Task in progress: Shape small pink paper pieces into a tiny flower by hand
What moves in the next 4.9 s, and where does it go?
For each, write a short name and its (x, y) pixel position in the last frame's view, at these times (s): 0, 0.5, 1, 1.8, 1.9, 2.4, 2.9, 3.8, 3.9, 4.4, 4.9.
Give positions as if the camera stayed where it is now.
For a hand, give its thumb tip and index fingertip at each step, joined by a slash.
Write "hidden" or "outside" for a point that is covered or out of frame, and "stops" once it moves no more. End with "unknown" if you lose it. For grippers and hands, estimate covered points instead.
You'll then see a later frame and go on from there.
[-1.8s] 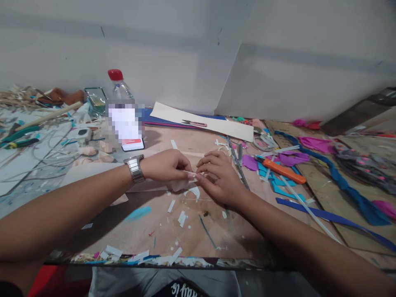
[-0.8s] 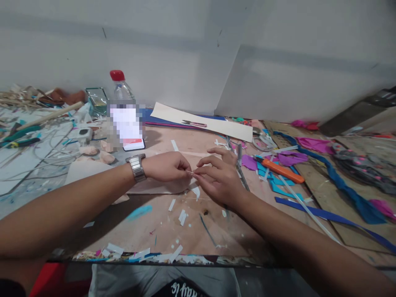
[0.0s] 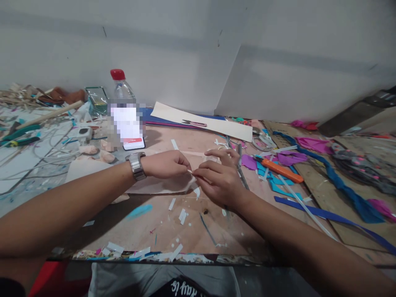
pale pink paper strip: (168, 185) (167, 184) (168, 184) (177, 186) (178, 186) (179, 185) (179, 181) (169, 189) stops
left hand: (189, 172)/(186, 180) (191, 172)/(184, 178) (193, 170)/(187, 177) (198, 174)/(190, 178) (197, 172)/(190, 176) (198, 171)/(195, 175) (184, 169)/(186, 175) (194, 179)/(186, 185) (193, 181)/(184, 185) (193, 179)/(185, 182) (192, 179)/(192, 181)
right hand: (198, 173)/(194, 176) (197, 171)/(196, 173) (198, 170)/(198, 173) (203, 173)/(198, 175) (203, 173)/(199, 174) (204, 172)/(204, 175) (205, 171)/(204, 174) (200, 175)/(201, 179) stops

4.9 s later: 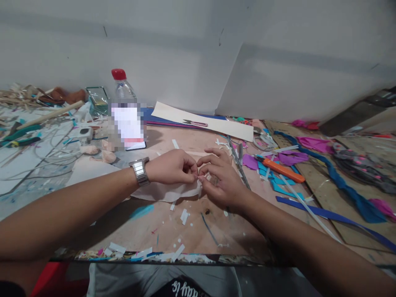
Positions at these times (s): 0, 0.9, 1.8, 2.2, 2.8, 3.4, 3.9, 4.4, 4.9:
left hand: (194, 179)/(193, 182) (197, 176)/(193, 179) (200, 176)/(184, 180) (192, 177)/(188, 183) (193, 181)/(187, 183) (187, 177)/(190, 184) (193, 176)/(186, 182) (196, 175)/(185, 179) (191, 172)/(181, 177)
right hand: (201, 177)/(200, 180) (202, 174)/(200, 174) (200, 174)/(199, 176) (199, 174)/(197, 176) (197, 177)/(196, 179) (199, 176)/(196, 178) (199, 176)/(195, 179) (199, 174)/(198, 176) (204, 169)/(205, 172)

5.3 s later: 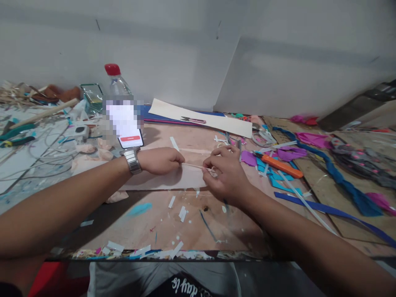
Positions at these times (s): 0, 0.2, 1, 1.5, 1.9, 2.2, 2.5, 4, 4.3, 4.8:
left hand: (176, 166)/(177, 173) (175, 164)/(176, 171) (187, 171)/(188, 174) (188, 174)/(188, 179) (191, 169)/(185, 175) (196, 170)/(187, 176) (198, 169)/(187, 175) (196, 171)/(191, 175) (190, 170)/(188, 176) (189, 171)/(183, 176)
right hand: (204, 168)/(204, 170) (204, 168)/(203, 170) (199, 170)/(195, 171) (198, 172)/(192, 174) (197, 170)/(196, 172) (198, 169)/(196, 171) stops

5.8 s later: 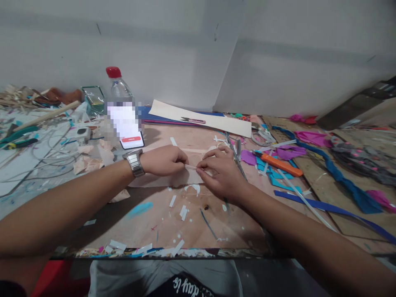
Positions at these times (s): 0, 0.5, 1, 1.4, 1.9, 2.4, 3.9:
left hand: (181, 166)/(183, 173) (178, 165)/(181, 171) (191, 175)/(185, 180) (183, 174)/(189, 179) (189, 173)/(187, 179) (193, 170)/(185, 176) (198, 172)/(194, 176)
right hand: (198, 169)/(198, 170) (207, 170)/(207, 171) (198, 173)/(197, 175) (197, 173)/(194, 175) (197, 173)/(194, 175) (196, 172)/(195, 173) (201, 171)/(200, 175)

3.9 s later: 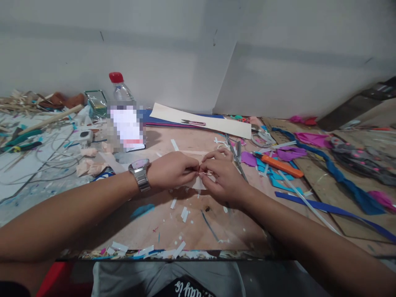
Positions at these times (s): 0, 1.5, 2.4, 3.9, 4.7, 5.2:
pale pink paper strip: (178, 186) (180, 184) (178, 183) (177, 184) (178, 178) (181, 171)
left hand: (198, 174)/(195, 178) (201, 174)/(197, 179) (200, 177)/(193, 178) (198, 175)/(186, 180) (183, 170)/(176, 173) (183, 161)/(178, 167)
right hand: (201, 173)/(201, 176) (204, 174)/(204, 176) (202, 171)/(201, 173) (202, 173)/(202, 177) (211, 167)/(211, 169) (212, 163)/(211, 164)

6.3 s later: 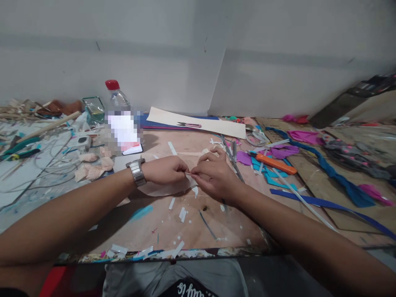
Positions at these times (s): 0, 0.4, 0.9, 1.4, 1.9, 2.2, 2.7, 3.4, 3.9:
left hand: (183, 178)/(185, 184) (185, 178)/(185, 184) (187, 176)/(185, 182) (187, 177)/(184, 183) (192, 172)/(184, 180) (190, 172)/(183, 179) (190, 175)/(183, 182) stops

